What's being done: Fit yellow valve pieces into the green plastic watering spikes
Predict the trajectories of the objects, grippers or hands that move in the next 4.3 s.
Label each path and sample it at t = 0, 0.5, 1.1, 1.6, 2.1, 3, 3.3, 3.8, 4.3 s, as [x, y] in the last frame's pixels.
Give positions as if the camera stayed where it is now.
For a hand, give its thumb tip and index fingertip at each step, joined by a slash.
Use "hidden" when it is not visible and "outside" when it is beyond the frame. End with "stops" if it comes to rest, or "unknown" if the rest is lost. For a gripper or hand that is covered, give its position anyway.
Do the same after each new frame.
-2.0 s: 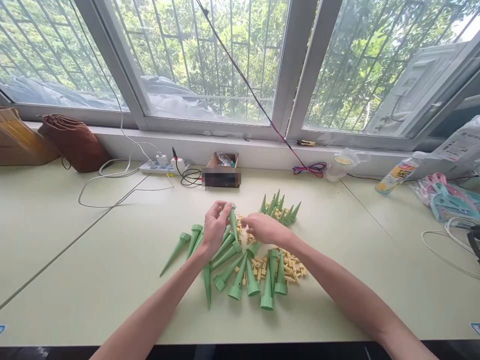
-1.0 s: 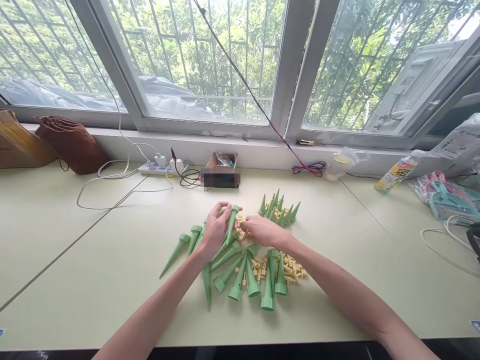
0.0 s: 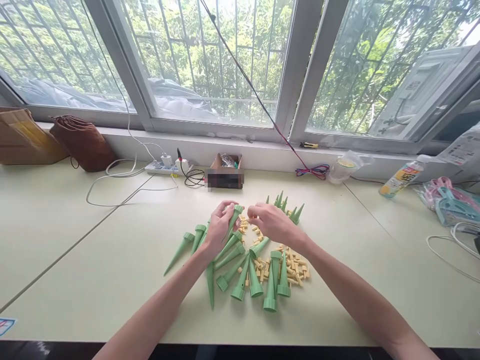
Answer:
green plastic watering spike: [234, 219] [235, 219] [234, 217] [235, 219] [236, 219] [236, 218] [237, 213] [238, 209] [247, 203]
small yellow valve piece: [247, 218] [247, 214] [245, 213] [244, 216] [244, 216] [245, 215] [247, 213] [247, 212] [255, 207]
left hand: [239, 204]/[238, 206] [241, 206]/[241, 207] [237, 203]/[239, 209] [238, 205]/[240, 214] [237, 204]/[237, 215] [238, 204]/[238, 218] [241, 208]/[240, 225] [243, 213]/[241, 232] [250, 217]/[246, 199]
right hand: [250, 220]/[251, 222] [251, 216]/[248, 219] [250, 214]/[247, 218] [248, 215]/[246, 219] [247, 215]/[245, 219] [247, 217]/[246, 218] [248, 213]/[246, 215] [250, 210]/[246, 211] [256, 200]/[255, 206]

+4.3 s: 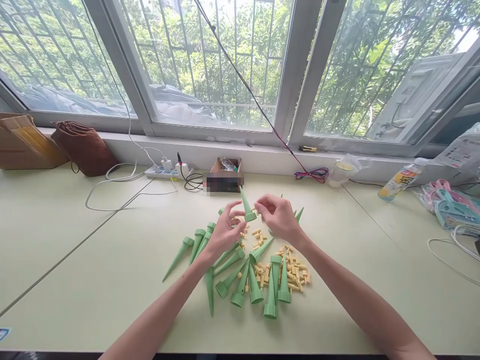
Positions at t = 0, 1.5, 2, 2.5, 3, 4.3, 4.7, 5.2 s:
green plastic watering spike: [247, 207] [247, 219] [247, 222] [245, 222] [248, 214] [244, 217] [245, 215] [248, 216]
left hand: [250, 221]/[246, 203] [248, 221]/[242, 209] [247, 216]/[246, 213] [244, 214]/[242, 215] [251, 222]/[248, 209] [242, 211]/[241, 201] [244, 219]/[246, 206] [244, 219]/[249, 206]
right hand: [256, 204]/[256, 210] [253, 207]/[256, 206] [253, 209]/[256, 208] [251, 214]/[254, 217] [252, 209]/[258, 215] [250, 214]/[256, 221] [251, 211]/[256, 219] [253, 209]/[257, 216]

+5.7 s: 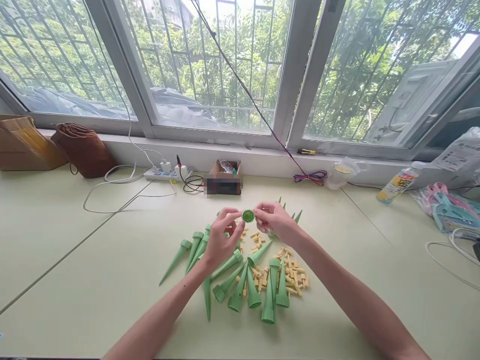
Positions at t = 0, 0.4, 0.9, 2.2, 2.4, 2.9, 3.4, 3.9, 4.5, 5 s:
small yellow valve piece: [255, 215] [254, 214] [251, 215] [250, 215] [251, 214] [253, 213] [251, 215] [248, 221] [247, 223] [252, 219]
left hand: [244, 222]/[248, 216] [244, 222]/[248, 217] [244, 222]/[242, 217] [242, 218]/[241, 217] [242, 220]/[244, 214] [245, 223]/[246, 212] [249, 225]/[247, 216] [247, 221]/[243, 227] [245, 218]/[243, 226] [243, 218]/[240, 210]
right hand: [252, 210]/[256, 217] [252, 209]/[257, 217] [249, 211]/[254, 220] [249, 212]/[255, 219] [250, 211]/[256, 218] [251, 211]/[256, 217] [251, 213]/[255, 220] [249, 220]/[254, 227] [248, 221]/[253, 227] [250, 214]/[254, 220]

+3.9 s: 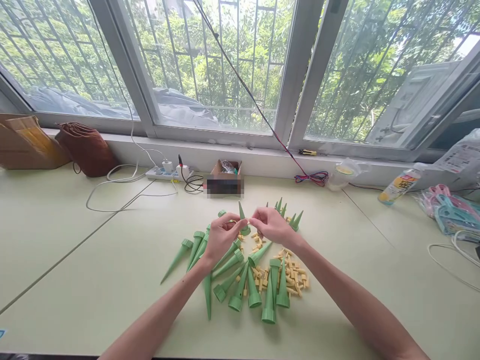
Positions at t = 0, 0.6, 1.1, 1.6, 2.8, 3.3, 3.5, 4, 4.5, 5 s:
left hand: [248, 221]/[244, 227] [246, 218]/[244, 226] [244, 217]/[241, 210] [249, 225]/[249, 220] [245, 219]/[240, 231] [249, 224]/[246, 217] [249, 224]/[247, 220] [246, 219]/[242, 225] [245, 217]/[238, 225] [249, 226]/[247, 216]
right hand: [250, 220]/[255, 227] [249, 221]/[254, 227] [251, 213]/[255, 220] [251, 213]/[256, 220] [250, 215]/[254, 222] [252, 210]/[258, 220] [251, 213]/[257, 222] [249, 219]/[256, 226] [248, 220]/[253, 227] [251, 208]/[257, 219]

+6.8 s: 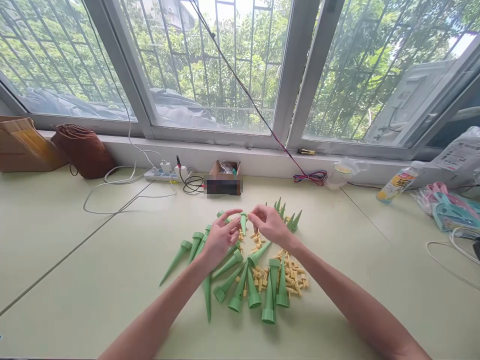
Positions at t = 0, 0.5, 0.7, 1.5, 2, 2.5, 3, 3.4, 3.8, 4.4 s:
right hand: [247, 214]/[252, 221] [246, 213]/[254, 225] [247, 213]/[254, 225] [246, 219]/[253, 231] [245, 223]/[251, 236] [244, 222]/[251, 234] [250, 210]/[256, 223] [249, 212]/[254, 225] [248, 213]/[253, 227] [247, 217]/[252, 229]

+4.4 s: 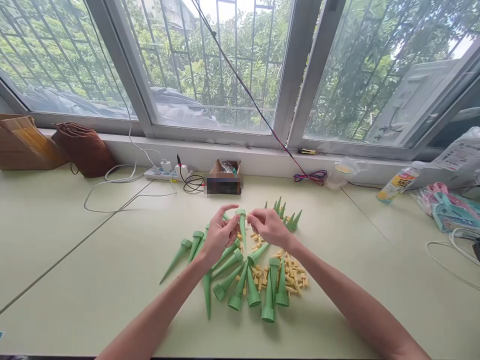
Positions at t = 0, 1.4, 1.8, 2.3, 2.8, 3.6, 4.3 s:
left hand: [241, 215]/[240, 206] [241, 214]/[229, 231] [239, 213]/[237, 216] [243, 219]/[241, 215] [239, 212]/[239, 212] [246, 221]/[244, 216] [245, 217]/[240, 216]
right hand: [247, 216]/[252, 228] [245, 226]/[253, 238] [247, 214]/[252, 227] [248, 212]/[256, 226] [246, 219]/[252, 233] [250, 210]/[257, 224] [248, 219]/[255, 232]

